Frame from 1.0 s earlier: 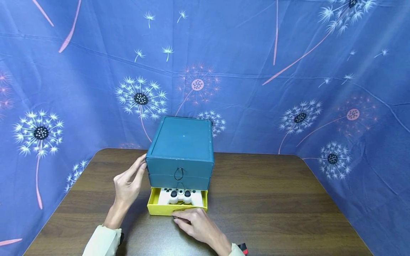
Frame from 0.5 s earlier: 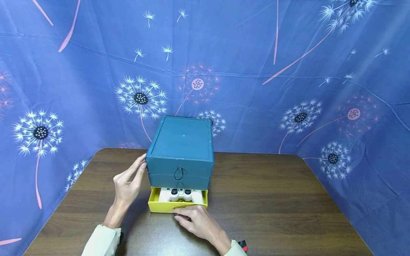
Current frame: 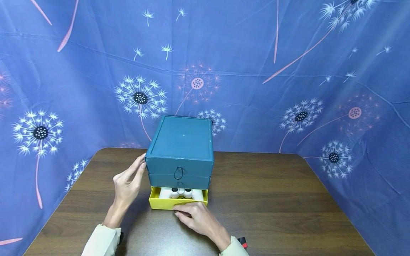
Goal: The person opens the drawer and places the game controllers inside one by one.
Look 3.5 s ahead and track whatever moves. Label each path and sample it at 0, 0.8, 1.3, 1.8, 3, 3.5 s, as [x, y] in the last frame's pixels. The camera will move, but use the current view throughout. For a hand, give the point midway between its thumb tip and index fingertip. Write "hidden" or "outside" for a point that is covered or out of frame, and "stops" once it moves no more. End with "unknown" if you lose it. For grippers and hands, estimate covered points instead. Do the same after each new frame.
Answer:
yellow drawer: [178, 203] [179, 198] [180, 196] stops
right hand: [176, 214] [177, 208] [177, 205] [178, 204] stops

